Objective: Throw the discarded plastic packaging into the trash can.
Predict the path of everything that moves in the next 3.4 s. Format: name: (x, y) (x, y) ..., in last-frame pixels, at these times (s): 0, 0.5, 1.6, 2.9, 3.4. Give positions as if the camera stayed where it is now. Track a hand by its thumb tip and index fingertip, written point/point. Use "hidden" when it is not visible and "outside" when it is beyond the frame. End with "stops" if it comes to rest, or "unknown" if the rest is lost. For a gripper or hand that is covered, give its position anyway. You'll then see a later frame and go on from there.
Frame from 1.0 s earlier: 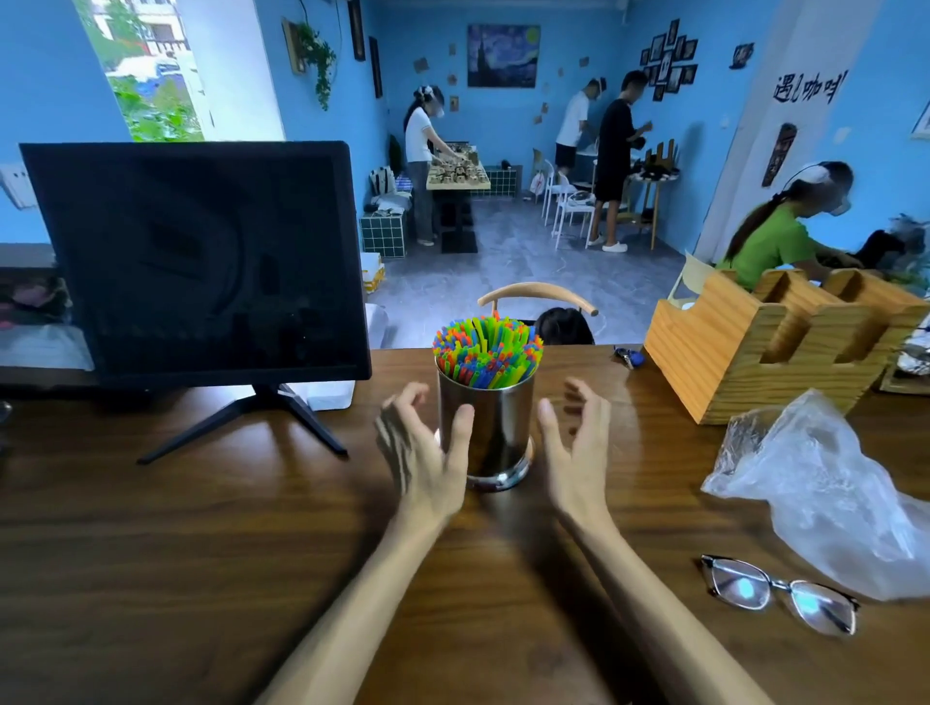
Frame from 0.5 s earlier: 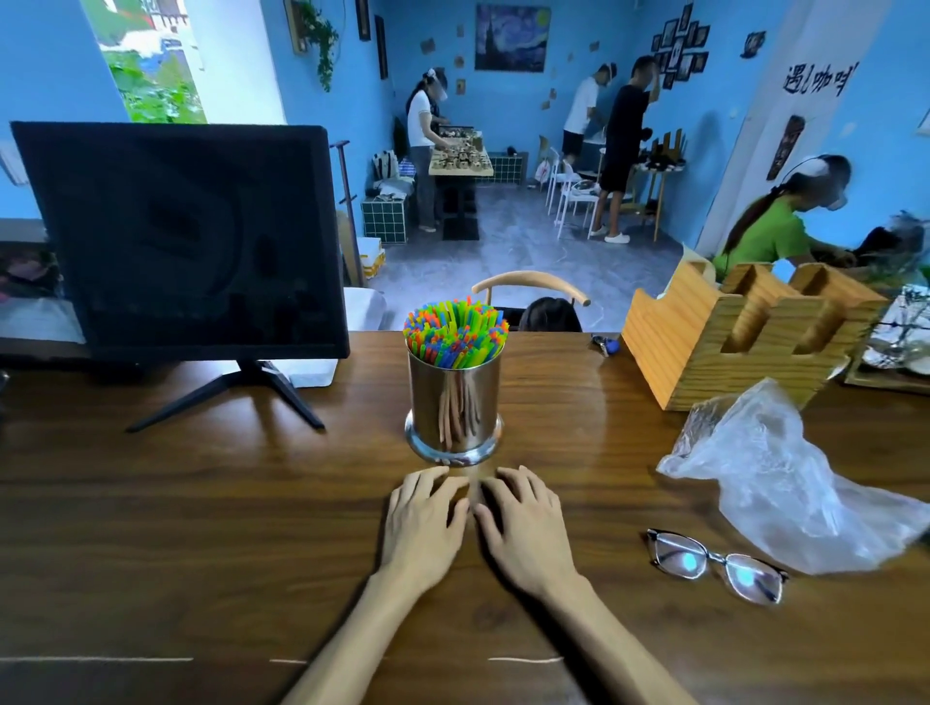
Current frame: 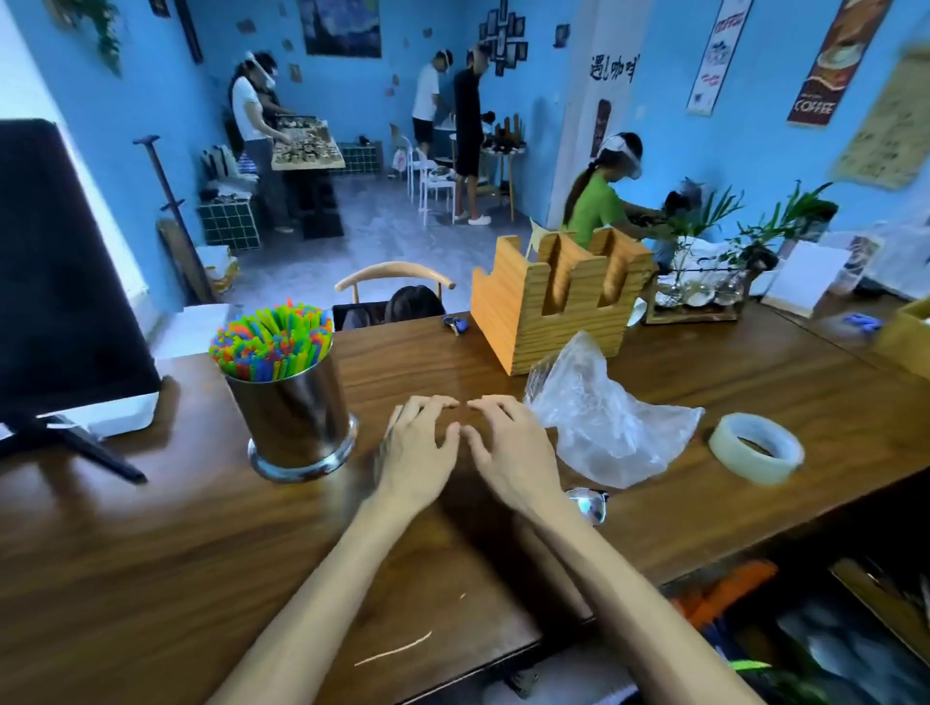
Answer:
clear plastic packaging bag: (607, 419) (604, 413) (633, 417) outside outside
left hand: (451, 424)/(455, 405) (604, 446)/(611, 391) (633, 405)/(660, 413) outside outside
right hand: (469, 425)/(471, 406) (605, 442)/(638, 410) (647, 392)/(628, 382) outside outside

